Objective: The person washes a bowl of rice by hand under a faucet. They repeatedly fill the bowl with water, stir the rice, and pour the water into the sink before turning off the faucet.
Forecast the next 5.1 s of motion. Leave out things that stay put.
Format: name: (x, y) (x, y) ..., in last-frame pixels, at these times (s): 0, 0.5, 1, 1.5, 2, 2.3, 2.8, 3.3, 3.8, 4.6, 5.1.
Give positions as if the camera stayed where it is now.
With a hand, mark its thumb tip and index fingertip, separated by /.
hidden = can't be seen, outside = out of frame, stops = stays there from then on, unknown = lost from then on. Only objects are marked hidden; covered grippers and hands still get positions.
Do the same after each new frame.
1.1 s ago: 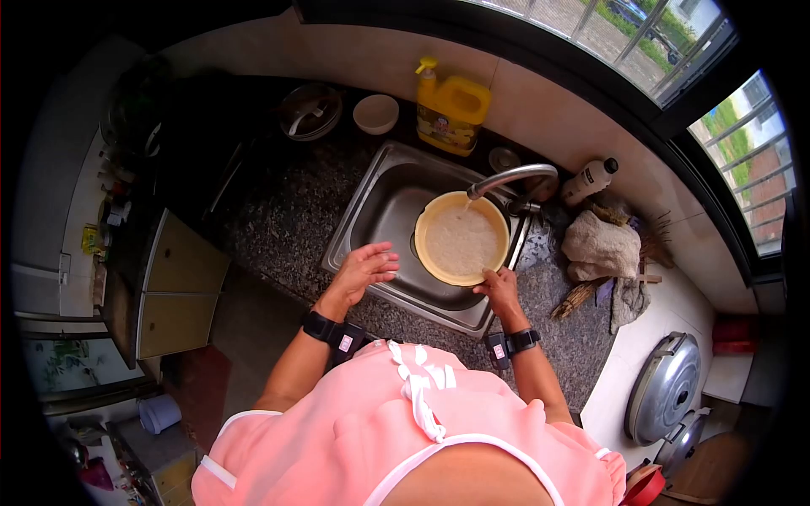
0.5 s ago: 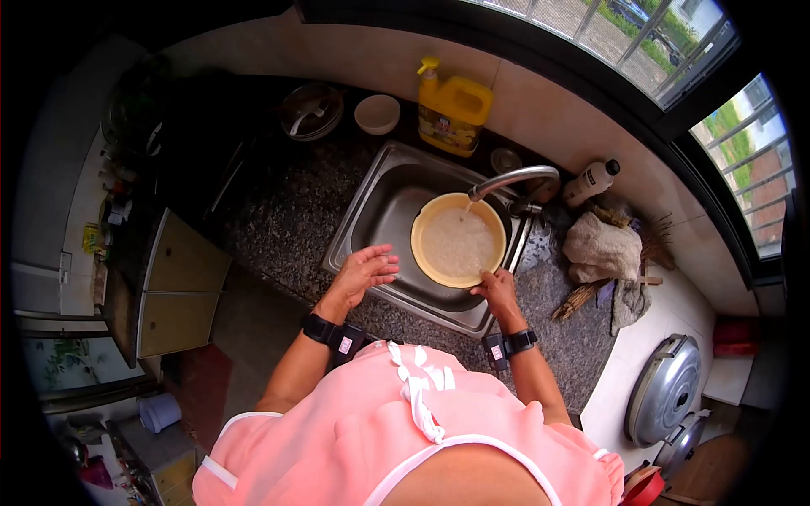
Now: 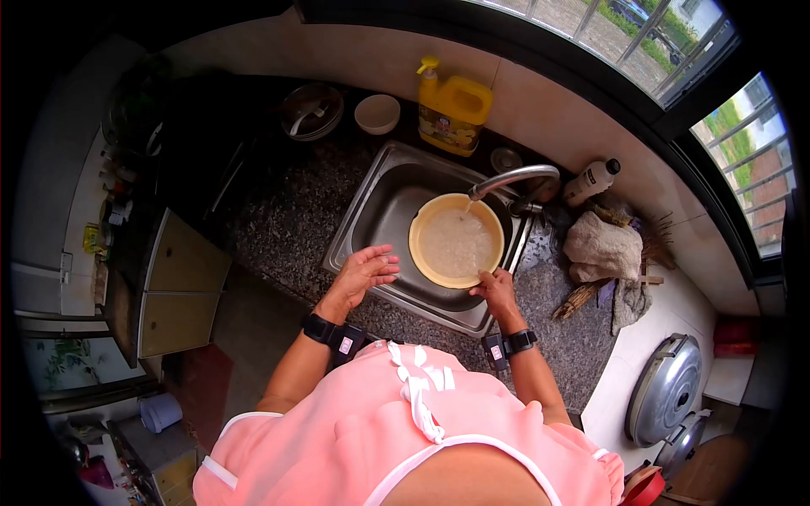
yellow bowl of rice: (456, 240) (451, 242) (452, 237) (460, 229) (456, 231) (453, 231) (451, 235) (452, 233) (452, 235) (421, 273) (392, 293)
left hand: (388, 258)/(391, 249) (390, 256)/(388, 247) (421, 259)/(427, 249) (428, 254)/(433, 243) (425, 253)/(429, 244) (423, 254)/(427, 246) (421, 258)/(426, 248) (422, 257)/(426, 247) (421, 258)/(425, 249) (387, 304)/(393, 291) (360, 325)/(369, 310)
right hand: (480, 271)/(474, 268) (476, 271)/(470, 269) (477, 268)/(470, 266) (515, 247)/(503, 247) (545, 234)/(536, 232) (545, 229)/(536, 228) (544, 228)/(535, 228) (542, 228)/(536, 228) (545, 214)/(537, 217) (430, 298)/(411, 295) (405, 311)/(381, 311)

